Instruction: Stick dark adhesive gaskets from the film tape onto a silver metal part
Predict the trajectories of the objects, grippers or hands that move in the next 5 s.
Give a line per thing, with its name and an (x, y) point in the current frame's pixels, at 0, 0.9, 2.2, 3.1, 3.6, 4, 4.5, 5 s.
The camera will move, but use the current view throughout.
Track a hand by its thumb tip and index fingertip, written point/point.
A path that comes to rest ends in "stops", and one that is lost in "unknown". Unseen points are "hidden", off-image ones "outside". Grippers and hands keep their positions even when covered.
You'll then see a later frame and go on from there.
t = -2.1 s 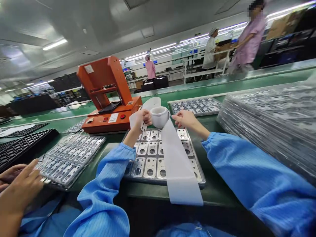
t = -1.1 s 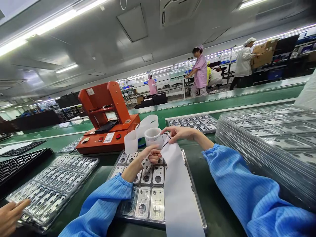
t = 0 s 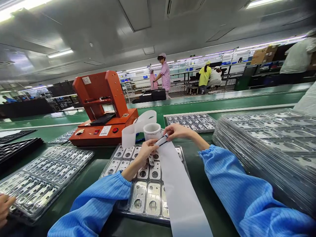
silver metal camera plate: (151, 159) hidden (162, 220) (163, 210) (183, 188) (183, 186) (180, 181) (191, 201)
dark adhesive gasket: (162, 141) (166, 134) (176, 167) (202, 153) (205, 155) (202, 156) (208, 159) (211, 155)
white film tape strip: (179, 184) (172, 186) stops
left hand: (158, 141)/(160, 142) (148, 137)/(150, 132) (164, 174)/(169, 174) (155, 165)/(160, 158) (160, 172)/(173, 168) (176, 183)/(181, 179) (182, 184)/(178, 179) (184, 187)/(192, 183)
right hand: (167, 141)/(164, 137) (171, 136)/(167, 133) (182, 164)/(183, 163) (208, 176)/(210, 165) (192, 194)/(203, 165) (192, 189)/(201, 165) (196, 192)/(207, 168) (198, 189)/(210, 163)

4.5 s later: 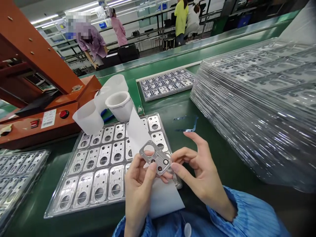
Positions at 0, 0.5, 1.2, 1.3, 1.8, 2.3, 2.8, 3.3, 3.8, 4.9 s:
silver metal camera plate: (156, 158) (168, 179) (147, 171) stops
dark adhesive gasket: (186, 124) (188, 119) (162, 181) (155, 192) (149, 182) (146, 182) (145, 180) (146, 179) stops
left hand: (157, 161)/(154, 155) (159, 168)/(169, 154) (138, 155)/(155, 150) (136, 155)/(153, 149) (136, 156)/(153, 150) stops
right hand: (174, 163)/(184, 134) (176, 161)/(187, 129) (170, 180)/(173, 181) (165, 185)/(169, 185) (157, 179)/(161, 178) (154, 179)/(158, 180) (154, 176)/(157, 179) (155, 176)/(159, 178) stops

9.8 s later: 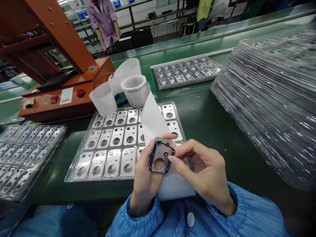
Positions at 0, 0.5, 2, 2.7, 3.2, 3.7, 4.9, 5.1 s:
silver metal camera plate: (161, 155) (161, 155) (160, 155) (159, 155) (157, 155) (155, 152) (156, 154) (157, 155)
dark adhesive gasket: (162, 157) (161, 156) (160, 156) (159, 157) (158, 159) (155, 155) (156, 153) (157, 153)
left hand: (154, 140)/(171, 137) (153, 140)/(171, 136) (152, 140)/(169, 136) (151, 140)/(167, 137) (149, 138)/(164, 135) (147, 138)/(157, 135) stops
right hand: (172, 158)/(175, 162) (171, 158)/(174, 162) (172, 157)/(175, 162) (170, 158)/(173, 162) (170, 159)/(171, 162) (168, 155)/(163, 157) (169, 155)/(168, 146) (170, 155)/(168, 146)

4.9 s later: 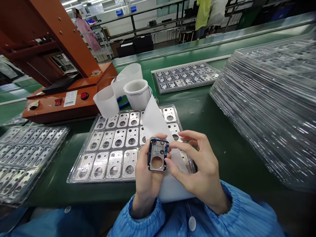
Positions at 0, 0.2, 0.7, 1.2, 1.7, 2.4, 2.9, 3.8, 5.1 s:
dark adhesive gasket: (158, 153) (159, 154) (158, 155) (160, 157) (160, 160) (159, 159) (159, 158) (159, 159) (163, 158)
left hand: (150, 140)/(161, 136) (150, 140)/(161, 137) (151, 141)/(162, 138) (152, 141)/(162, 134) (152, 141)/(162, 134) (151, 141)/(166, 140) (152, 141)/(164, 138) (152, 141)/(164, 140) (147, 144)/(171, 143)
right hand: (171, 155)/(169, 147) (172, 156)/(170, 147) (182, 151)/(178, 136) (175, 141)/(170, 140) (176, 148)/(174, 153) (173, 144)/(172, 149) (173, 142)/(171, 146) (173, 143)/(171, 147) (175, 143)/(174, 147)

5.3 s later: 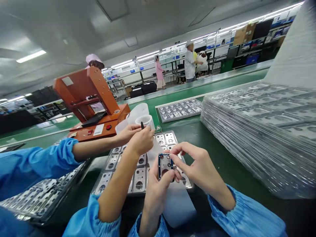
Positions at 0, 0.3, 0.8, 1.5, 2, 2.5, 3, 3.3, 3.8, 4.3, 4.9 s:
silver metal camera plate: (165, 166) (172, 191) hidden hidden (180, 190) (177, 175) (173, 171) stops
dark adhesive gasket: (165, 165) (173, 193) hidden hidden (181, 192) (177, 175) (174, 171) stops
left hand: (172, 165)/(172, 153) (186, 194)/(172, 166) unknown
right hand: (174, 155)/(173, 159) (186, 182)/(186, 188) unknown

